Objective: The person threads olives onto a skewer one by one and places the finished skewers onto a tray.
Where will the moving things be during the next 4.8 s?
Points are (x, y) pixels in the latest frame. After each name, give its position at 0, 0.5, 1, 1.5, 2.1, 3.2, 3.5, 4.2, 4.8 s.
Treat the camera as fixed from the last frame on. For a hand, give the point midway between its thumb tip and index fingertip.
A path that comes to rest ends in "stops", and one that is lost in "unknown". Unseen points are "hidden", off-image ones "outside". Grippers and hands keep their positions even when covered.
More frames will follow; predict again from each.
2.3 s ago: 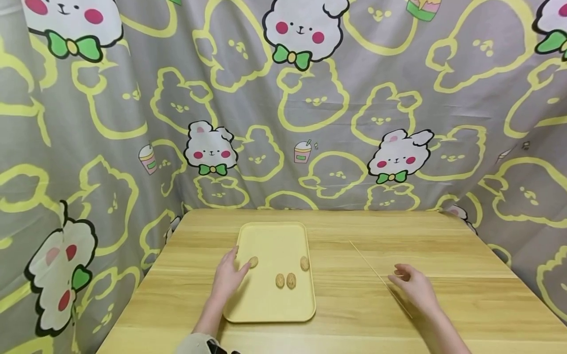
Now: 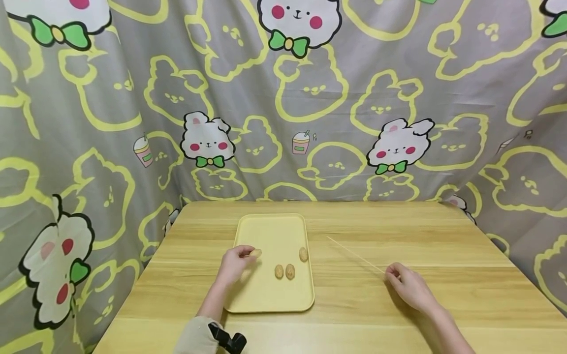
thin wooden skewer: (369, 263) (355, 264) (342, 268) (338, 270) (335, 273) (331, 275) (328, 276) (334, 275) (332, 273)
yellow-green olive: (255, 253) (264, 256) (268, 258) (274, 259) (275, 259) (281, 263) stops
left hand: (255, 256) (262, 257) (266, 259) (272, 261) (274, 259) (280, 264) stops
right hand: (388, 277) (378, 277) (369, 280) (368, 282) (364, 284) (357, 286) (353, 286) (362, 285) (359, 282)

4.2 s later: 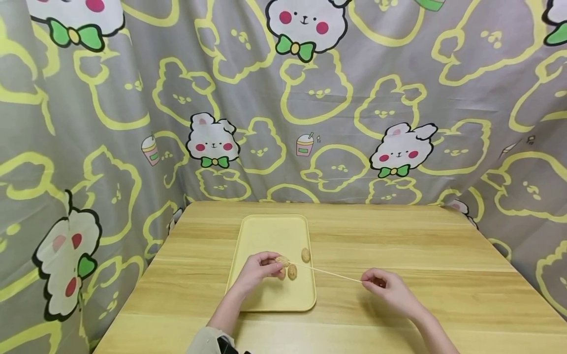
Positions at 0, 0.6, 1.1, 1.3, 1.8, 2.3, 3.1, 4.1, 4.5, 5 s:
thin wooden skewer: (336, 275) (334, 273) (331, 273) (329, 272) (324, 272) (321, 272) (316, 274) (310, 274) stops
yellow-green olive: (283, 262) (284, 262) (286, 262) (287, 263) (288, 263) (292, 265) (297, 269) (306, 272) (308, 274) (313, 276)
left hand: (283, 264) (283, 265) (284, 267) (285, 267) (286, 268) (290, 270) (297, 274) (306, 277) (308, 278) (313, 281)
right hand: (363, 286) (361, 283) (358, 284) (356, 282) (352, 282) (348, 284) (343, 283) (338, 285) stops

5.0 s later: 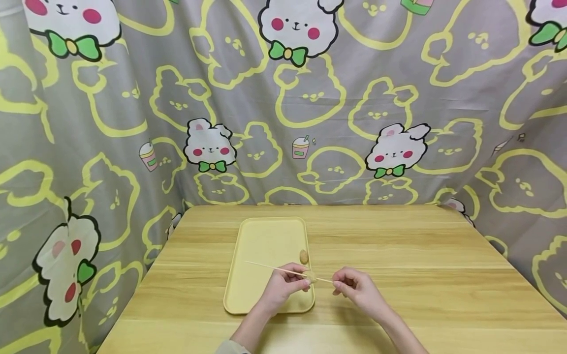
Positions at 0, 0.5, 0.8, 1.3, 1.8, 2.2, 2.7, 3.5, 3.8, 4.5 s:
thin wooden skewer: (305, 275) (301, 275) (310, 271) (329, 262) (334, 264) (334, 265) (336, 266) (337, 276) (337, 280) (340, 286)
yellow-green olive: (310, 276) (312, 277) (318, 275) (334, 266) (339, 269) (339, 269) (340, 271) (342, 280) (343, 285) (345, 291)
left hand: (310, 281) (312, 280) (313, 275) (289, 261) (277, 266) (281, 276) (281, 270) stops
right hand: (333, 286) (330, 287) (337, 282) (354, 276) (359, 279) (359, 280) (360, 282) (363, 290) (364, 293) (366, 299)

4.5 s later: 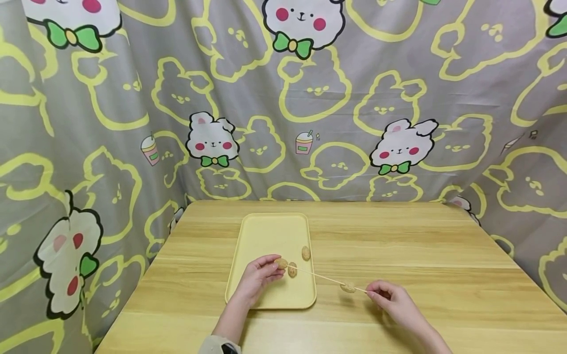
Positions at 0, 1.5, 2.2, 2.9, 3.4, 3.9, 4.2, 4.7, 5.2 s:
thin wooden skewer: (342, 283) (341, 285) (339, 284) (336, 283) (335, 282) (329, 282) (328, 282) (325, 283) (322, 283)
yellow-green olive: (347, 288) (347, 289) (345, 288) (342, 287) (341, 287) (335, 285) (334, 286) stops
brownish olive: (282, 263) (284, 264) (287, 267) (287, 268) (288, 269) (290, 270) (291, 272) stops
left hand: (280, 264) (283, 266) (286, 267) (286, 269) (287, 270) (286, 271) (288, 272) stops
right hand: (369, 297) (368, 298) (366, 297) (362, 296) (361, 294) (356, 294) (354, 294) (352, 294) (349, 294)

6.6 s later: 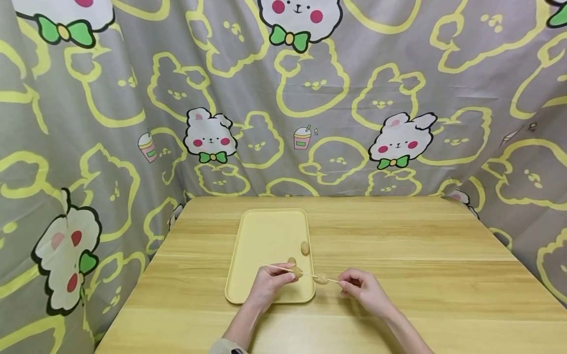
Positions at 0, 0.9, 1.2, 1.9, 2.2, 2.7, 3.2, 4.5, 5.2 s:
thin wooden skewer: (315, 277) (312, 276) (311, 276) (311, 275) (313, 276) (327, 265) (337, 264) (340, 269) (355, 276)
yellow-green olive: (321, 279) (319, 279) (317, 278) (318, 278) (321, 280) (334, 270) (343, 269) (348, 275) (362, 280)
brownish olive: (296, 271) (302, 272) (302, 272) (305, 272) (308, 274) (319, 262) (329, 260) (333, 267) (347, 274)
left hand: (296, 274) (301, 273) (301, 274) (303, 274) (306, 275) (291, 262) (285, 258) (301, 266) (296, 266)
right hand: (339, 286) (338, 286) (336, 286) (336, 287) (336, 287) (349, 279) (361, 278) (366, 284) (382, 290)

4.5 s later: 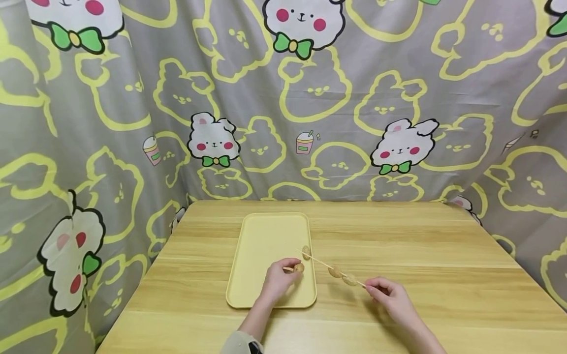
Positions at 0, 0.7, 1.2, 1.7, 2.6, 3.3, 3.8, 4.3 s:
thin wooden skewer: (342, 274) (356, 281) (357, 289) stops
yellow-green olive: (349, 280) (363, 286) (365, 294) stops
brownish olive: (335, 272) (348, 279) (349, 288) stops
right hand: (368, 290) (384, 296) (385, 302) stops

